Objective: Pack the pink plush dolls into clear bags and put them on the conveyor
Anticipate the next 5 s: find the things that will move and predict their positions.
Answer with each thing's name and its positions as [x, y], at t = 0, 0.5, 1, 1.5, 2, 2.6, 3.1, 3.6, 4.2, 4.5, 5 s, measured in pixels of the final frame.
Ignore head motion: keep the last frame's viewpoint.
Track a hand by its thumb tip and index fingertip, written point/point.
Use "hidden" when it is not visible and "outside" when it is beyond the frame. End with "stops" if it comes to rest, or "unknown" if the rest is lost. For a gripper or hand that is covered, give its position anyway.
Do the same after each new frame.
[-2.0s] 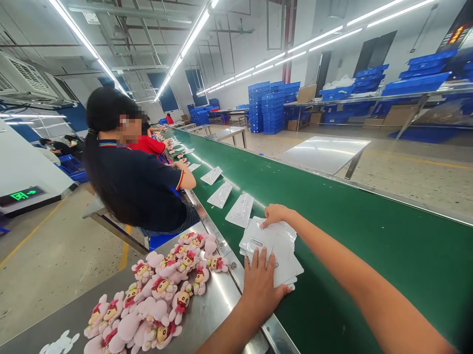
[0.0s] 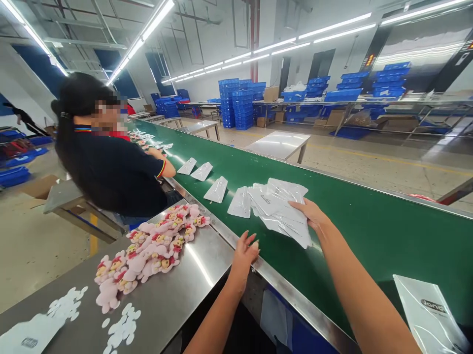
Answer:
stack of white plastic bags: [282, 209] [202, 262] [209, 266] [203, 335] [197, 272] [206, 258] [208, 268] stops
white plastic bag: hidden hidden hidden hidden hidden hidden [212, 255] [194, 247] [193, 244] [208, 252] [225, 255]
pink plush doll: hidden hidden hidden hidden hidden hidden hidden [192, 218] [198, 211] [204, 231] [220, 247]
left hand: [251, 240]/[247, 232] [199, 253]/[193, 246] unknown
right hand: [288, 203]/[289, 200] [219, 257]/[225, 246] [224, 266]/[229, 259] [223, 287]/[221, 274] [221, 251]/[224, 240] [212, 228]/[215, 229] [206, 236]/[209, 231] [193, 226]/[195, 226] [206, 206]/[206, 209] [212, 217]/[210, 221] [223, 241]/[222, 244]

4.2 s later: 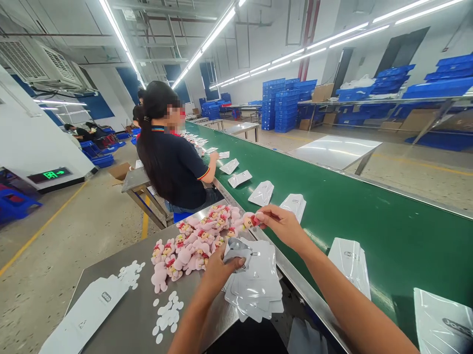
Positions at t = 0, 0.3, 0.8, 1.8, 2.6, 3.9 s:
white plastic bag: [238, 253] [254, 266] [275, 277] [372, 269] [372, 269] hidden
white plastic bag: hidden hidden hidden [258, 267] [232, 253] [286, 217]
pink plush doll: [251, 220] [263, 248] [280, 271] hidden hidden hidden
left hand: [244, 257]/[240, 252] [261, 273]/[257, 267] [290, 293]/[282, 273] [248, 242]/[247, 237] [243, 253]/[238, 249] [252, 248]/[252, 245]
right hand: [259, 217]/[257, 219] [271, 233]/[266, 236] [282, 265]/[277, 266] [254, 240]/[251, 237] [240, 216]/[243, 221] [295, 217]/[295, 209]

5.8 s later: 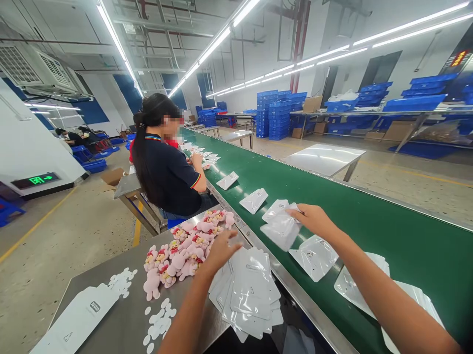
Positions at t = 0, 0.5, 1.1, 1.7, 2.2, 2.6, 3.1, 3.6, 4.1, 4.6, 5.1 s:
white plastic bag: [285, 228] [388, 281] [388, 281] [388, 281] [388, 281] [388, 281] [388, 281] hidden hidden hidden hidden
white plastic bag: hidden [246, 263] [221, 251] [245, 259] [258, 225] [295, 235] [306, 243] stops
white plastic bag: hidden hidden hidden hidden hidden [249, 265] [221, 250] [208, 245] [246, 255] [295, 229] [313, 234]
white plastic bag: hidden hidden hidden hidden hidden hidden hidden hidden hidden [254, 277] [248, 264]
pink plush doll: hidden [228, 219] [224, 218] [252, 240] hidden hidden hidden hidden hidden hidden hidden
left hand: [245, 246]/[244, 234] [245, 245]/[245, 244] [222, 242]/[224, 242] [252, 256]/[250, 248] [244, 225]/[247, 218] [248, 252]/[247, 250] [218, 243]/[219, 234] [223, 252]/[223, 250] [260, 260]/[259, 249] [252, 259]/[247, 248] [240, 242]/[240, 239]
right hand: [288, 212]/[294, 221] [275, 227]/[272, 218] [225, 220]/[232, 215] [252, 233]/[252, 229] [266, 224]/[264, 228] [280, 208]/[283, 204] [225, 227]/[227, 231] [218, 216]/[219, 218] [251, 243]/[257, 249] [296, 210]/[302, 219] [251, 241]/[248, 237]

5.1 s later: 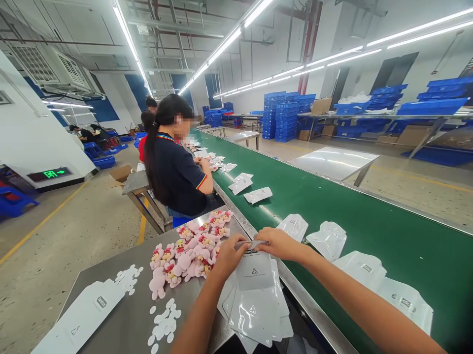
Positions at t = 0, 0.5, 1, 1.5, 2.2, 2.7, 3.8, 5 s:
white plastic bag: [253, 267] [233, 252] [245, 249] [254, 255] [297, 233] [328, 242] [328, 242] hidden
white plastic bag: hidden hidden hidden hidden hidden [257, 282] [233, 260] [283, 259]
pink plush doll: [223, 217] [223, 216] [249, 229] [264, 232] hidden hidden hidden hidden
pink plush doll: hidden hidden hidden hidden hidden [220, 221] [220, 221] [299, 246]
left hand: [247, 244]/[247, 242] [230, 241]/[233, 240] [253, 251]/[250, 249] [261, 258]/[257, 248] [252, 240]/[250, 228] [252, 254]/[250, 249] [228, 246]/[232, 242] [286, 273]/[281, 259]
right hand: [258, 244]/[255, 239] [229, 210]/[232, 216] [254, 219]/[259, 224] [268, 218]/[272, 226] [308, 218]/[315, 230] [282, 239]/[279, 229] [219, 223]/[224, 223] [295, 251]/[289, 241]

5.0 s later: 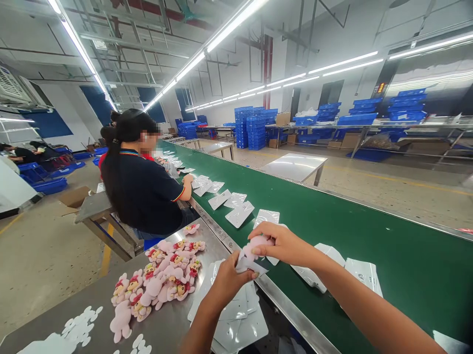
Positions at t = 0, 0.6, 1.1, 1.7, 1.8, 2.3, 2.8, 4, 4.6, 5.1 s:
white plastic bag: [250, 261] [259, 273] [276, 275] [301, 276] [302, 276] [309, 290] [336, 305] [311, 252] [287, 229] [293, 230]
small bunch of white plastic bags: hidden hidden hidden hidden hidden [324, 247] [324, 247] [296, 239] [296, 207] [283, 216]
white plastic bag: hidden hidden hidden hidden hidden [279, 221] [279, 221] [279, 221] [279, 221] [255, 213]
pink plush doll: [258, 245] [266, 260] [288, 255] [310, 275] [319, 254] [316, 269] hidden hidden hidden hidden
left hand: [255, 273]/[250, 262] [266, 273]/[269, 262] [266, 253]/[269, 269] [287, 274]/[282, 290] [290, 279]/[286, 283] [295, 299]/[288, 293] [314, 314]/[311, 300] [294, 254]/[292, 257] [299, 239]/[299, 226] [246, 224]/[240, 213]
right hand: [255, 251]/[252, 242] [264, 268]/[261, 257] [287, 251]/[286, 239] [305, 271]/[301, 260] [315, 251]/[314, 237] [311, 262]/[315, 247] [316, 321]/[303, 310] [298, 228]/[300, 223] [303, 200]/[302, 200] unknown

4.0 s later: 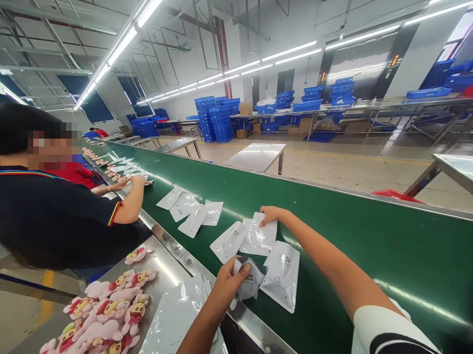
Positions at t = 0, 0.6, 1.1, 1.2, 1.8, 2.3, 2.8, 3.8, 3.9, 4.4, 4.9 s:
white plastic bag: [248, 278] [225, 247] [231, 248] [231, 248] [231, 248] hidden hidden hidden hidden hidden hidden
small bunch of white plastic bags: [259, 236] [257, 201] [247, 212] [244, 215] [205, 217] [210, 225] [214, 232] [182, 328] [182, 327] hidden hidden
white plastic bag: [194, 221] [194, 221] [207, 228] [209, 229] hidden hidden hidden hidden hidden hidden hidden
white plastic bag: hidden hidden hidden hidden hidden hidden hidden hidden [187, 308] [166, 310] [140, 310]
left hand: [249, 263]/[250, 264] [256, 241]/[257, 224] [206, 231]/[200, 220] [214, 235]/[208, 221] [211, 234]/[211, 223] [217, 245]/[218, 232] [218, 257]/[221, 242] [170, 307]/[174, 291] [173, 304]/[176, 286] [159, 311]/[161, 274] [132, 305]/[148, 294]
right hand: [261, 223]/[262, 217] [262, 193]/[262, 193] unknown

